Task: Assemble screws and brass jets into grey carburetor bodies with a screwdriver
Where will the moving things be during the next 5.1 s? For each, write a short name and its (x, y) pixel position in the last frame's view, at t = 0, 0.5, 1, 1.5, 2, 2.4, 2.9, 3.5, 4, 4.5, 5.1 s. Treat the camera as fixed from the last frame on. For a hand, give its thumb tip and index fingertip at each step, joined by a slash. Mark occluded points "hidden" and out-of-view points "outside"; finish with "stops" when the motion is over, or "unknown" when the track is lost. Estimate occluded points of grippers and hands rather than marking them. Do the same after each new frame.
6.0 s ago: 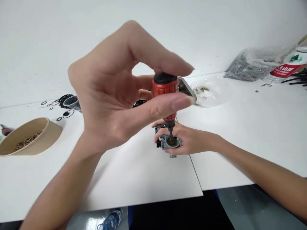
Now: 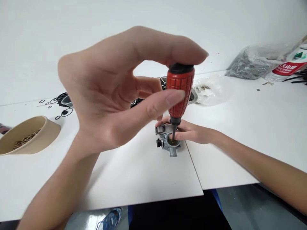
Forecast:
red and black screwdriver: hidden hidden hidden hidden hidden hidden hidden (179, 110) (181, 106) (187, 110) (174, 105)

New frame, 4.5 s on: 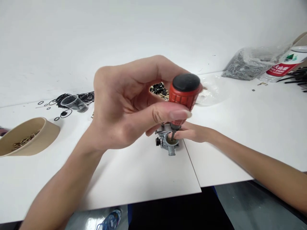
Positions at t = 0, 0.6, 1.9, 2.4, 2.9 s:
red and black screwdriver: (180, 109) (169, 105) (136, 104) (147, 121) (148, 121)
grey carburetor body: (168, 139) (168, 140) (168, 139) (166, 141) (174, 137)
left hand: (187, 108)/(195, 89) (187, 103)/(186, 80) (122, 102)/(119, 93) (138, 123)/(140, 119) (135, 125)/(140, 120)
right hand: (168, 136)/(156, 126) (168, 135)/(157, 127) (174, 114)/(167, 119) (170, 141)/(168, 132) (186, 141)/(178, 135)

